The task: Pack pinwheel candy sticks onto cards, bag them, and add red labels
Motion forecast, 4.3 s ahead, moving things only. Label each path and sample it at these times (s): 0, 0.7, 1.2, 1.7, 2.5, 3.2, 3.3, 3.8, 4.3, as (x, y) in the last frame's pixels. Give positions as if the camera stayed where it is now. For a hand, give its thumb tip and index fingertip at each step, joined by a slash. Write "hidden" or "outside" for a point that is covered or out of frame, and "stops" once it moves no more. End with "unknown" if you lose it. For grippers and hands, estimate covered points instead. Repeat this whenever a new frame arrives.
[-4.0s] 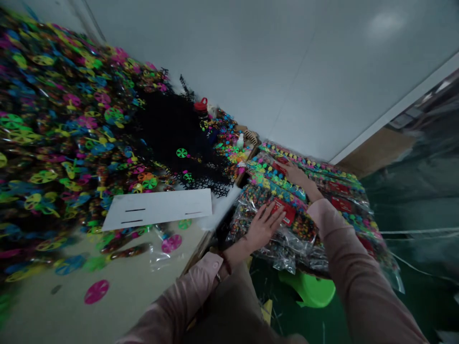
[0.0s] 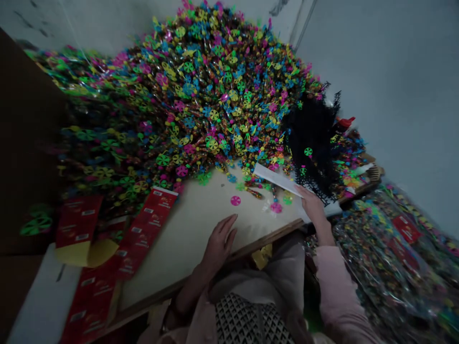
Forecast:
white slotted card: (278, 180) (207, 238) (200, 238) (200, 240) (199, 237) stops
black plastic holder strip: hidden hidden hidden (337, 192) (337, 166) (247, 192) (251, 194) (210, 235) (198, 240)
green pinwheel candy stick: hidden hidden hidden hidden hidden hidden hidden (253, 195) (246, 201)
left hand: (235, 231)/(239, 217) (219, 246)/(217, 227) (227, 230)/(229, 217) (242, 241)/(247, 230) (253, 249)/(260, 239) (259, 194)/(263, 185) (256, 197)/(262, 188) (242, 238)/(242, 232) (217, 227)/(219, 226)
right hand: (304, 198)/(295, 186) (295, 175)/(307, 169) unknown

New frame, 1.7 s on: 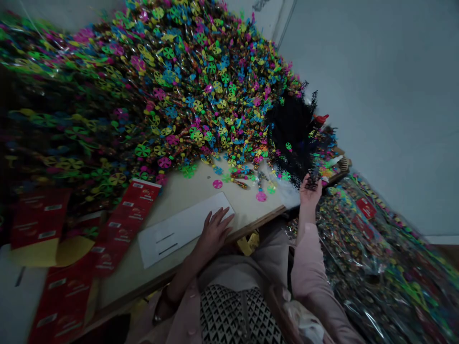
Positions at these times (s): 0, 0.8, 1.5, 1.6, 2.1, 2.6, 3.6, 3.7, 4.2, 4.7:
black plastic holder strip: (313, 179) (313, 157) (233, 180) (237, 182) (197, 223) (185, 231) stops
green pinwheel candy stick: hidden hidden hidden hidden (239, 183) (232, 190) (213, 202) (218, 205) (218, 206) hidden
green pinwheel candy stick: hidden hidden hidden hidden hidden hidden hidden (235, 188) (216, 201) (218, 207)
left hand: (229, 227)/(234, 217) (240, 233)/(247, 223) (245, 180)/(248, 173) (242, 183)/(247, 176) (229, 223)/(229, 218) (204, 217)/(206, 216) stops
right hand: (319, 180)/(314, 173) (311, 163)/(311, 154) (256, 201)/(248, 191) (250, 208)/(245, 197) (242, 220)/(234, 219) (236, 193)/(237, 189) (223, 208)/(220, 198) (231, 194)/(229, 185) (222, 204)/(213, 201) (216, 211)/(215, 205)

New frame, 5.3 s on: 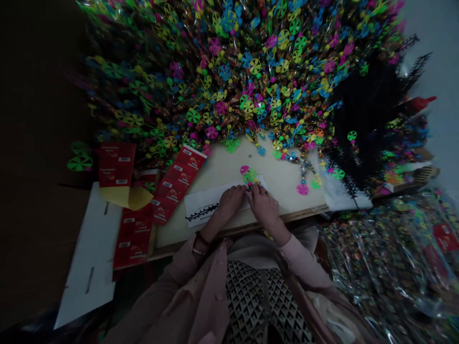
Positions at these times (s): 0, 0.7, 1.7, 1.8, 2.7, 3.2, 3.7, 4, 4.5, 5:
black plastic holder strip: (224, 203) (223, 204) (227, 202) (226, 202) (232, 195) (234, 196) (234, 197) (233, 197) (235, 196) (238, 191)
green pinwheel candy stick: hidden (261, 192) (264, 191) (263, 191) (267, 191) (273, 195) (273, 199) (272, 190) (273, 190) (278, 186)
green pinwheel candy stick: (255, 185) (256, 194) (259, 192) (258, 192) (263, 189) (265, 190) (266, 191) (265, 186) (266, 189) (270, 188)
blue pinwheel candy stick: hidden (273, 176) (247, 191) (247, 190) (255, 189) (260, 188) (259, 187) (259, 186) (260, 190) (264, 189)
green pinwheel candy stick: hidden (272, 177) (272, 177) (272, 177) (272, 178) (249, 193) (249, 195) (252, 193) (253, 197) (257, 192)
right hand: (248, 193)/(254, 189) (275, 170)/(281, 163) (247, 199)/(250, 189) (248, 199)/(251, 189) (271, 181)/(271, 172) (250, 200)/(248, 187) (247, 207)/(248, 192) (252, 204)/(259, 188) (264, 207)/(258, 190) (284, 159)/(283, 152)

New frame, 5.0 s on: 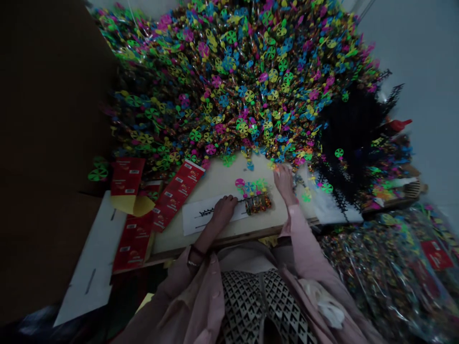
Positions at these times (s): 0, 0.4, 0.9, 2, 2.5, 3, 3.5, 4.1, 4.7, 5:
orange pinwheel candy stick: (277, 165) (273, 173) (248, 205) (250, 204) (249, 205) (251, 201) stops
blue pinwheel candy stick: hidden hidden (266, 167) (244, 205) (243, 208) (244, 200) (244, 203) (242, 205) (245, 199) (245, 201)
yellow pinwheel candy stick: hidden hidden hidden (259, 165) (258, 168) (236, 200) (236, 205) (236, 207) (239, 198) (239, 199)
blue pinwheel candy stick: hidden hidden hidden hidden hidden (245, 161) (245, 161) (247, 152) (225, 200) (225, 201)
left hand: (235, 204)/(235, 205) (232, 208)/(232, 209) (229, 207)/(229, 210) (231, 206)/(231, 209) (231, 209)/(230, 213) (229, 207)/(232, 209) (228, 207)/(228, 207) (225, 207)/(224, 209) stops
right hand: (274, 174)/(274, 168) (271, 175)/(265, 169) (261, 175)/(263, 166) (264, 168)/(263, 164) (260, 172)/(261, 168) (237, 212)/(235, 201) (235, 216)/(233, 205) (250, 158)/(248, 157) (233, 211)/(228, 200) (230, 215)/(223, 203)

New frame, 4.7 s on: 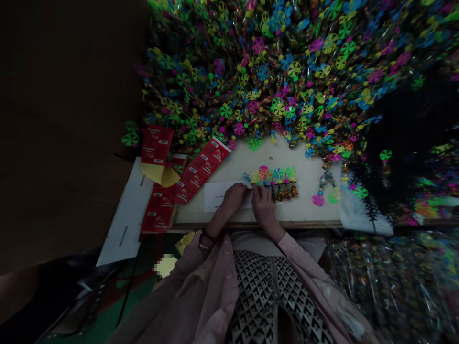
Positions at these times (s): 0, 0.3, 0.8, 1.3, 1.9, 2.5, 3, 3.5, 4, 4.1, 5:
green pinwheel candy stick: (295, 188) (294, 187) (293, 185) (300, 197) stops
green pinwheel candy stick: (289, 189) (289, 188) (287, 186) (295, 197) stops
blue pinwheel candy stick: (284, 190) (283, 189) (281, 187) (289, 197) stops
blue pinwheel candy stick: (269, 186) (268, 189) (263, 191) (271, 195) (272, 189) (271, 197) stops
yellow pinwheel candy stick: (262, 184) (262, 185) (257, 193) (265, 194) (266, 188) (265, 197) (266, 196) (266, 190) (265, 195) stops
blue pinwheel candy stick: (250, 184) (249, 186) (250, 193) (258, 193) (259, 186) (258, 196) (260, 193) (260, 186) (258, 195) stops
pink pinwheel candy stick: hidden (291, 141) (292, 140) (276, 160) (250, 192) (249, 197) (252, 188) (251, 183) (252, 194) stops
blue pinwheel candy stick: hidden hidden hidden hidden hidden (298, 165) (241, 189) (244, 191) (243, 196) stops
green pinwheel candy stick: hidden hidden hidden hidden hidden hidden hidden hidden (319, 154) (308, 155) (304, 158)
right hand: (255, 196)/(251, 185) (252, 200)/(246, 187) (292, 149)/(295, 140) unknown

